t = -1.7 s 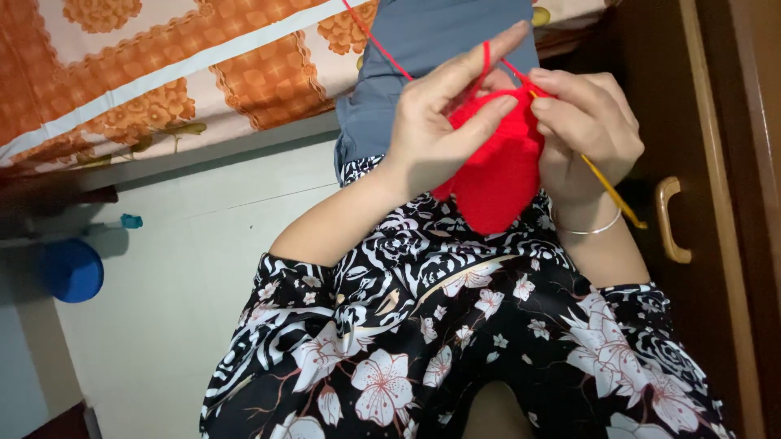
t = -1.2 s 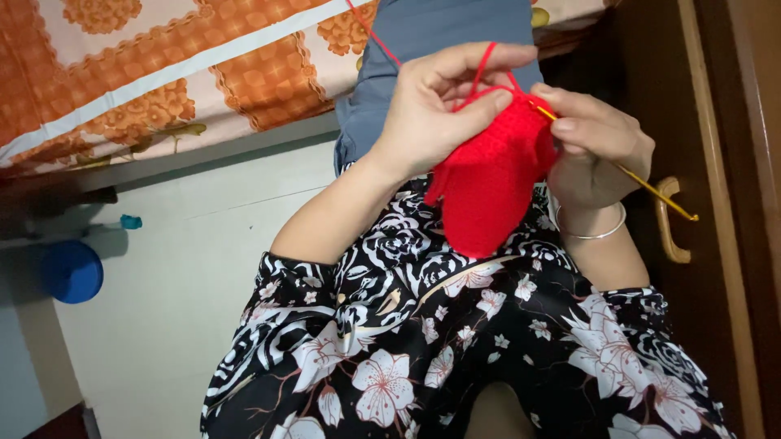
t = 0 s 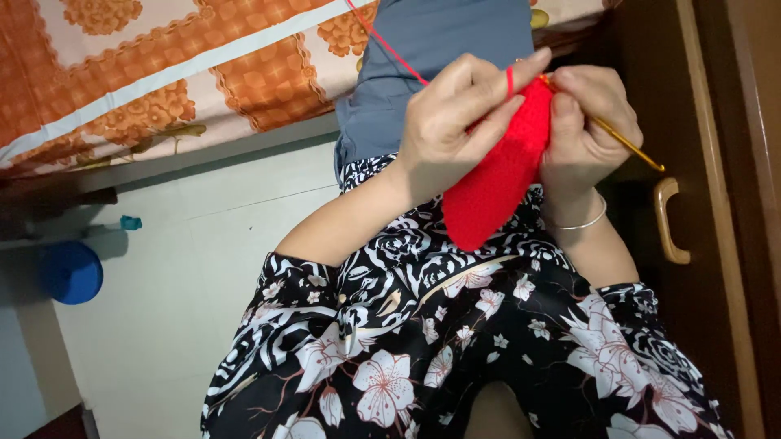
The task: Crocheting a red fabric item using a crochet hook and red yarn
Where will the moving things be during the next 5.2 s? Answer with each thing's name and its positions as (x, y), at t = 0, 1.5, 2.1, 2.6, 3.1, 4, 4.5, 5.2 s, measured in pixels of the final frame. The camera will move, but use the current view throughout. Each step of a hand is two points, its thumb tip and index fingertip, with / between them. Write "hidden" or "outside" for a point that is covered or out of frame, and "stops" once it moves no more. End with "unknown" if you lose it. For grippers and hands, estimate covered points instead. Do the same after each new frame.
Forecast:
red crocheted piece: (498, 171) (479, 175) (478, 175) (480, 169) (492, 173) (492, 173) (494, 171) (498, 162)
gold crochet hook: (594, 118) (633, 119) (624, 143) (596, 93) (582, 111) (593, 78) (621, 84) (596, 154)
left hand: (513, 101)/(535, 62) (499, 130)/(539, 76) (488, 127)/(536, 75) (504, 117)/(534, 58) (517, 110)/(545, 59) (485, 108)/(510, 33) (487, 117)/(511, 35) (500, 109)/(505, 31)
right hand: (560, 91)/(558, 76) (576, 120)/(572, 120) (557, 132)/(553, 132) (574, 98)/(565, 94) (537, 113)/(524, 105) (564, 91)/(548, 95) (578, 92)/(565, 97) (533, 117)/(533, 117)

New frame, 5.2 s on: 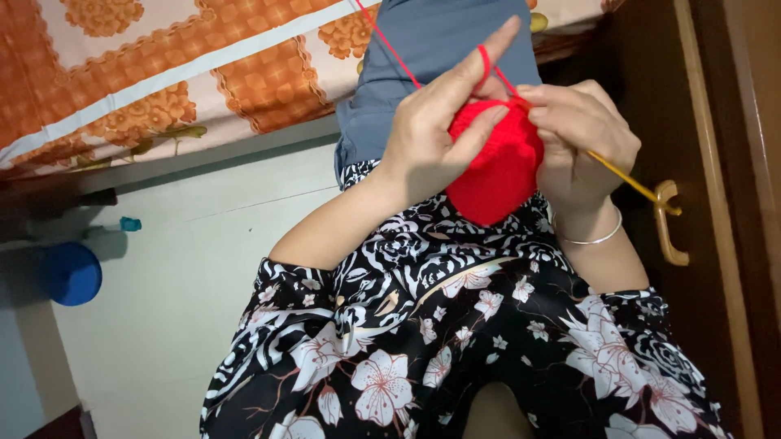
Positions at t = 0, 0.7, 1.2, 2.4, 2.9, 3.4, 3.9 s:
red crocheted piece: (497, 163) (483, 163) (499, 164) (503, 171) (485, 173) (478, 176) (477, 179)
gold crochet hook: (594, 155) (618, 150) (600, 117) (578, 82) (624, 113) (634, 100) (642, 117)
left hand: (499, 111)/(502, 34) (490, 96)/(510, 47) (503, 99)/(519, 58) (499, 95)/(501, 43) (502, 117)/(516, 37) (498, 128)/(528, 61) (492, 136)/(531, 76)
right hand: (531, 119)/(531, 119) (562, 122)/(565, 130) (556, 99)/(554, 87) (573, 81)/(552, 63) (561, 100)/(555, 98) (579, 98)/(568, 102) (574, 113)/(569, 116)

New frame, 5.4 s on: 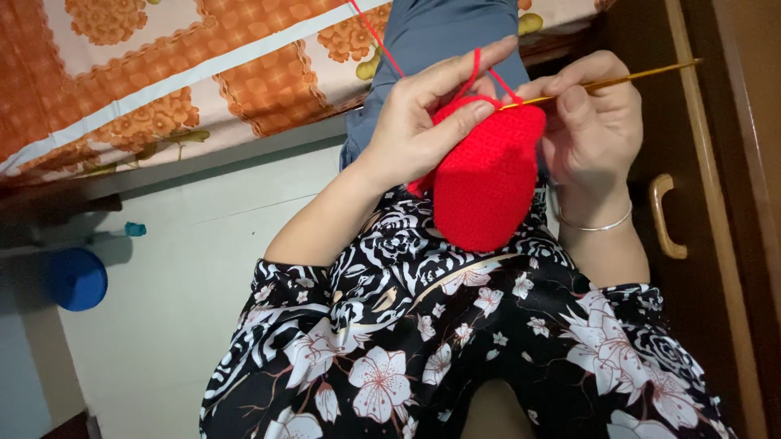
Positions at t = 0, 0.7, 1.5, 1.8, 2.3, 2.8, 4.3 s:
gold crochet hook: (598, 84) (619, 99) (568, 152) (596, 162) (610, 124) (574, 108) (604, 82)
red yarn strand: (378, 41) (378, 44) (398, 46) (389, 36) (386, 42) (397, 41) (388, 32)
left hand: (487, 110)/(506, 48) (482, 112)/(505, 47) (505, 112)/(503, 45) (499, 107)/(511, 47) (495, 101)/(518, 65) (499, 107)/(529, 85) (504, 111)/(529, 52)
right hand: (570, 93)/(562, 89) (572, 100)/(571, 96) (526, 113)/(529, 108) (543, 129)/(549, 136) (578, 115)/(576, 112) (548, 93)/(544, 75) (589, 86)/(570, 85)

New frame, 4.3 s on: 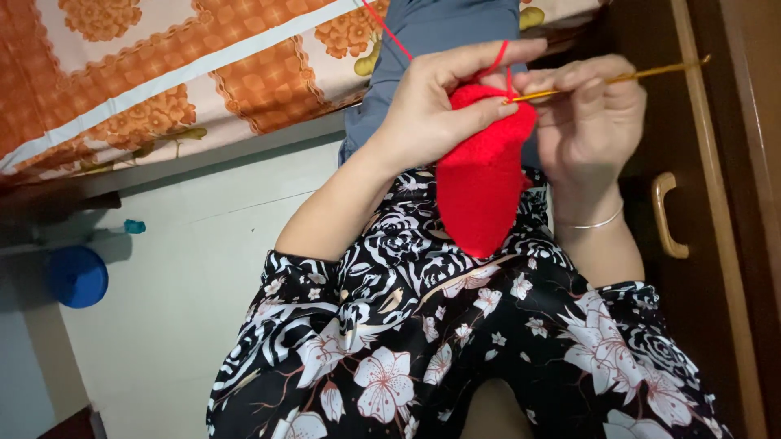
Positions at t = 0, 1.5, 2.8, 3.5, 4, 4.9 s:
gold crochet hook: (607, 80) (625, 89) (603, 149) (582, 123) (581, 110) (593, 122)
left hand: (506, 110)/(530, 50) (485, 107)/(513, 57) (497, 99)/(515, 68) (505, 106)/(529, 70) (509, 121)/(511, 64) (516, 121)/(521, 39)
right hand: (591, 85)/(572, 84) (579, 94)/(576, 88) (561, 127)/(558, 127) (533, 114)/(531, 101) (547, 107)/(539, 100) (552, 117)/(546, 99)

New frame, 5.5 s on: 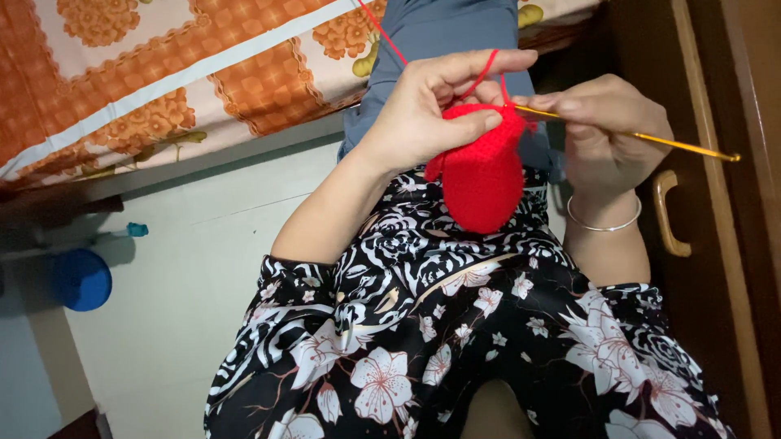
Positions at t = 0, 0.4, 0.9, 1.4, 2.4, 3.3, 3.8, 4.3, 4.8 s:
red crocheted piece: (481, 168) (479, 171) (484, 171) (494, 163) (494, 171) (489, 165) (496, 141) (498, 140) (500, 147)
gold crochet hook: (624, 132) (631, 128) (612, 94) (587, 108) (574, 91) (618, 98) (597, 133) (577, 150) (575, 157)
red yarn strand: (383, 33) (388, 34) (391, 36) (392, 37) (383, 38) (381, 38) (383, 41) (386, 39) (404, 41)
left hand: (490, 128)/(523, 61) (484, 128)/(524, 82) (497, 126)/(531, 84) (507, 117)/(522, 60) (485, 104)/(508, 53) (485, 112)/(505, 53) (486, 103)/(508, 43) (494, 100)/(504, 39) (511, 117)/(511, 49)
right hand: (570, 124)/(565, 109) (575, 125)/(567, 121) (589, 101)/(580, 96) (551, 111)/(542, 104) (548, 98)/(543, 91) (559, 109)/(566, 100) (529, 110)/(529, 106) (514, 105)/(519, 101) (531, 97)/(532, 100)

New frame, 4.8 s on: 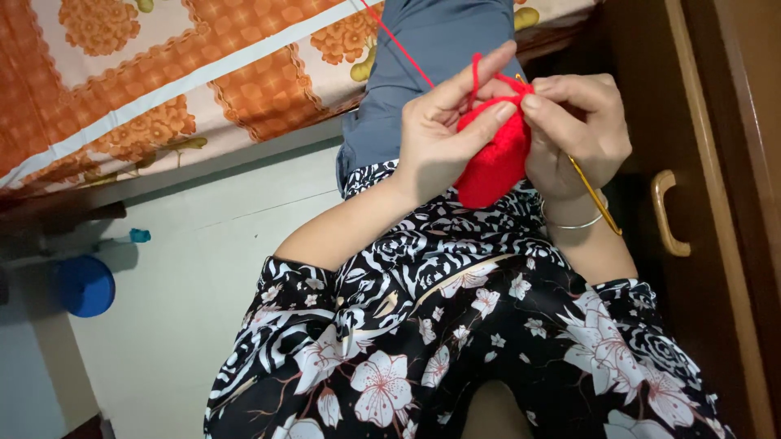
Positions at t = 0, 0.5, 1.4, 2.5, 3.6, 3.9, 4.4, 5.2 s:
red crocheted piece: (495, 149) (471, 161) (488, 168) (492, 171) (488, 172) (489, 166) (473, 169) (467, 169)
gold crochet hook: (570, 159) (594, 158) (589, 134) (594, 131) (578, 107) (574, 137) (601, 151) (603, 165)
red yarn strand: (399, 45) (381, 38) (377, 41) (388, 44) (393, 40) (382, 40) stops
left hand: (506, 119)/(506, 52) (483, 108)/(504, 81) (497, 117)/(517, 58) (503, 119)/(513, 66) (501, 122)/(507, 69) (505, 120)/(502, 40) (491, 126)/(513, 55) (484, 130)/(528, 75)
right hand: (525, 100)/(526, 102) (528, 127)/(533, 134) (523, 110)/(528, 101) (528, 101)/(536, 91) (566, 108)/(552, 86) (527, 119)/(532, 105) (524, 123)/(540, 128) (530, 137)/(536, 151)

